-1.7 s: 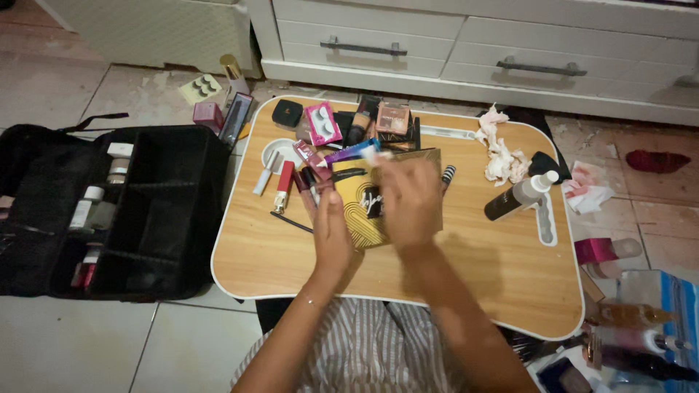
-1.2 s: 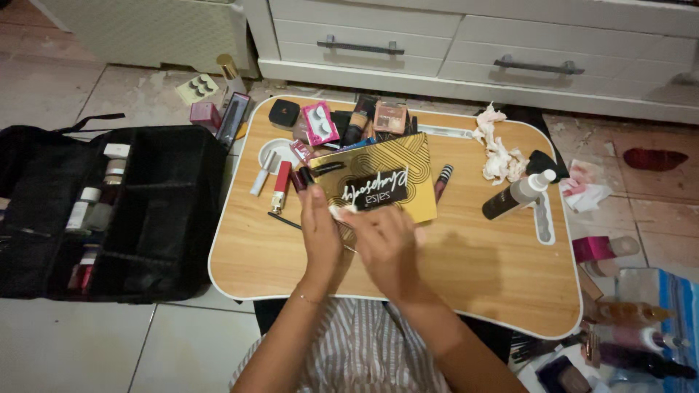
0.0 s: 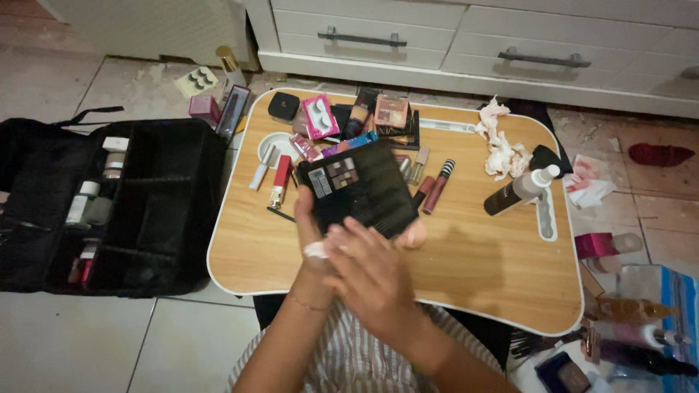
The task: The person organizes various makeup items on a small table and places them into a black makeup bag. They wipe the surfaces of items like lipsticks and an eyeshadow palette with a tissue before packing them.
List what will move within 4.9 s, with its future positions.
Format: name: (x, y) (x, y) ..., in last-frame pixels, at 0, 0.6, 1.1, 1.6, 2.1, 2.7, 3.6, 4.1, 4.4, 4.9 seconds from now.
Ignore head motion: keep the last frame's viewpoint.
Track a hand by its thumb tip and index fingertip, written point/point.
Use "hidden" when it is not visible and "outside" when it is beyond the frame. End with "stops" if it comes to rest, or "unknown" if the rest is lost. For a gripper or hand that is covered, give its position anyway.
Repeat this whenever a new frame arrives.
gold and black Salsa eyeshadow palette: (358, 194) (364, 213) (372, 207) (376, 212) (388, 218) (376, 212) (382, 213) (365, 209) (366, 205) (372, 212)
crumpled white wiping tissue: (317, 251) (349, 212) (335, 231) (333, 258) (334, 239) (344, 248) (337, 242) (341, 253) (339, 257) (339, 228)
left hand: (302, 195)/(344, 156) (298, 181)/(355, 160) (309, 177)/(368, 160) (313, 182)/(347, 174) (328, 186)/(359, 172) (319, 182)/(357, 171) (323, 186)/(352, 176) (308, 182)/(353, 162) (307, 184)/(349, 162) (313, 187)/(352, 169)
right hand: (333, 284)/(334, 253) (364, 228)/(354, 212) (358, 252)/(347, 235) (351, 269)/(341, 255) (353, 265)/(342, 246) (357, 267)/(345, 254) (358, 265)/(347, 251) (360, 269)/(350, 256) (356, 274)/(348, 258) (355, 245)/(349, 232)

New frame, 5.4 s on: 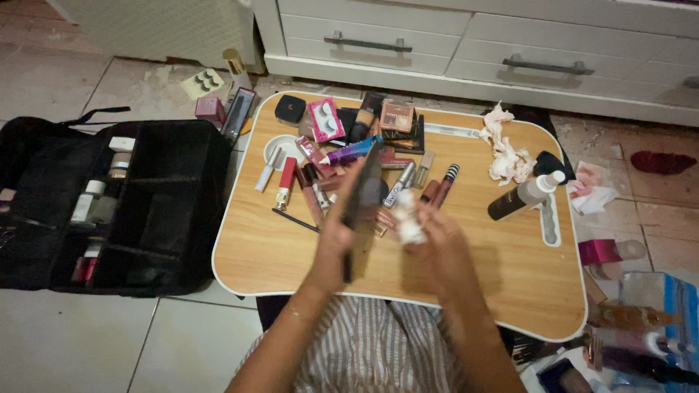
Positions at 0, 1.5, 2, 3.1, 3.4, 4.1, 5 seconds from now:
gold and black Salsa eyeshadow palette: (364, 202) (352, 184) (332, 179) (382, 222) (378, 214) (377, 198) (386, 222)
crumpled white wiping tissue: (407, 218) hidden (393, 267) (404, 151) (377, 183) (352, 181) (338, 178)
left hand: (349, 226)/(360, 167) (300, 221)/(335, 195) (268, 196)/(297, 171) (334, 200)/(355, 194) (331, 191)/(349, 178) (329, 180)/(341, 167) (364, 207)/(356, 175)
right hand: (425, 216)/(406, 204) (440, 219)/(423, 200) (410, 245)/(402, 235) (409, 173)/(403, 150) (384, 205)/(373, 190) (370, 205)/(363, 195) (363, 193)/(351, 172)

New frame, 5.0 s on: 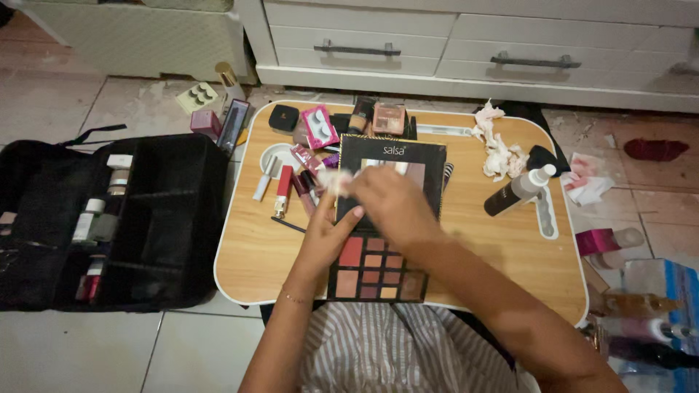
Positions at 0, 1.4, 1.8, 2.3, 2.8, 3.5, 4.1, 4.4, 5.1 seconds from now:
gold and black Salsa eyeshadow palette: (386, 224) (383, 222) (380, 230) (379, 224) (376, 219) (381, 209) (391, 216) (380, 205) (371, 204)
crumpled white wiping tissue: (335, 182) (405, 139) (417, 157) (418, 148) (410, 172) (367, 203) (354, 183) (400, 139) (427, 177)
left hand: (363, 210)/(354, 178) (359, 211)/(344, 170) (353, 212)/(337, 172) (352, 211)/(340, 174) (347, 206)/(336, 170) (330, 184)/(338, 167) (348, 186)/(355, 168) (334, 177)/(341, 153) (327, 175)/(336, 159)
right hand: (361, 196)/(348, 176) (427, 154)/(424, 144) (433, 171)/(428, 160) (433, 166)/(429, 157) (426, 184)/(419, 174) (387, 212)/(378, 199) (368, 185)/(357, 173) (418, 153)/(408, 137) (438, 180)/(424, 168)

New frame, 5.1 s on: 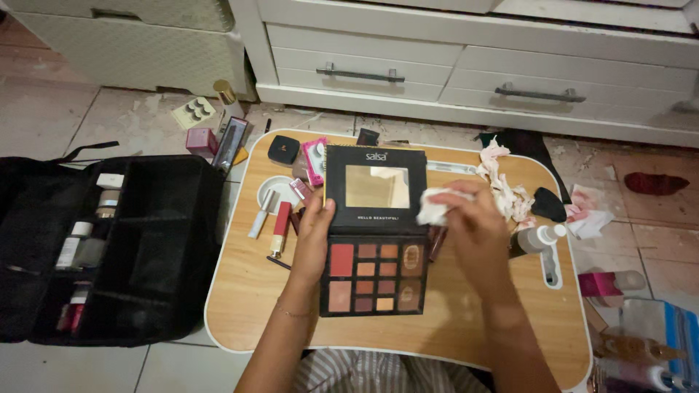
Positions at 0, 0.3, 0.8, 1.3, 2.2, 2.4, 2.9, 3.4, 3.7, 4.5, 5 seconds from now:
gold and black Salsa eyeshadow palette: (376, 230) (382, 231) (383, 235) (383, 237) (365, 228) (363, 225) (362, 221) (357, 214) (358, 209) (357, 205) (347, 197)
crumpled white wiping tissue: (435, 206) (394, 221) (353, 245) (386, 249) (416, 267) (415, 276) (412, 273) (419, 290) (402, 289) (343, 309) (473, 267)
left hand: (330, 200)/(340, 182) (343, 201)/(355, 185) (342, 202)/(358, 191) (337, 202)/(354, 189) (314, 194)/(328, 177) (310, 191)/(325, 176) (308, 189)/(325, 175) (301, 186)/(315, 171) (298, 190)/(315, 177) (299, 191)/(315, 180) (286, 187)/(296, 166)
right hand: (446, 210)/(432, 198) (392, 226)/(386, 214) (370, 252)/(354, 241) (407, 267)/(388, 250) (429, 283)/(421, 272) (435, 297)/(422, 281) (428, 290)/(419, 280) (428, 302)/(423, 292) (410, 302)/(405, 292) (358, 326)/(350, 317) (460, 283)/(460, 265)

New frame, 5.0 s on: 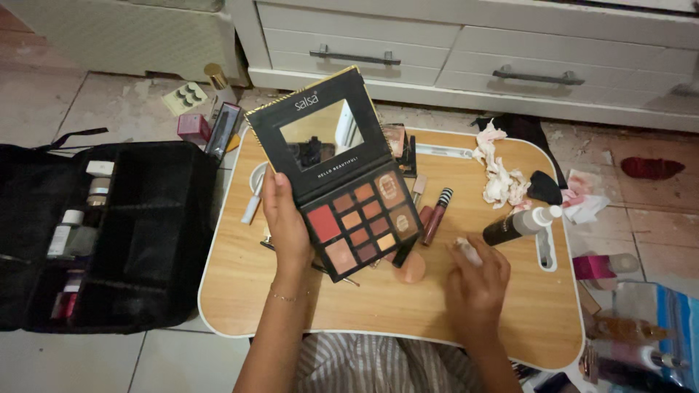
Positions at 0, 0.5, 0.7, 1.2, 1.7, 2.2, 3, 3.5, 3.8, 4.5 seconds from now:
gold and black Salsa eyeshadow palette: (341, 183) (376, 183) (404, 189) (466, 146) (484, 130) outside outside outside outside hidden
left hand: (278, 173)/(288, 152) (322, 187)/(326, 168) (359, 216)/(368, 193) (325, 187)/(322, 159) (302, 173)/(308, 191) (507, 240)/(510, 233) (585, 321)/(616, 322) (627, 355)/(634, 354) (625, 340)/(615, 338) (291, 195)/(287, 181)
right hand: (455, 267)/(455, 249) (443, 198)/(415, 192) (458, 182)/(424, 176) (477, 144)/(511, 106) (496, 121)/(528, 90) outside outside outside outside (405, 165)/(415, 150)

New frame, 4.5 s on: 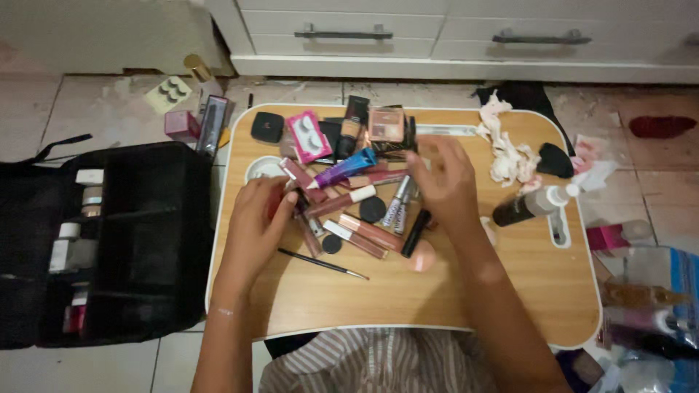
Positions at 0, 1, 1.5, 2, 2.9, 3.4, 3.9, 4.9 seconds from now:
stack of small pink and black makeup palettes: (388, 128) (388, 137) (385, 138) (395, 133) (371, 178) (325, 195) outside outside
left hand: (293, 196)/(287, 182) (294, 172)/(285, 159) (306, 166)/(298, 153) (307, 163)/(301, 150) (362, 174)/(361, 153) (326, 197)/(305, 160) outside/(64, 377) outside
right hand: (412, 157)/(422, 140) (379, 151)/(384, 120) (374, 157)/(385, 119) (390, 150)/(393, 119) (378, 191)/(397, 126) (334, 205)/(346, 156) (102, 389)/(105, 335) (182, 370)/(184, 358)

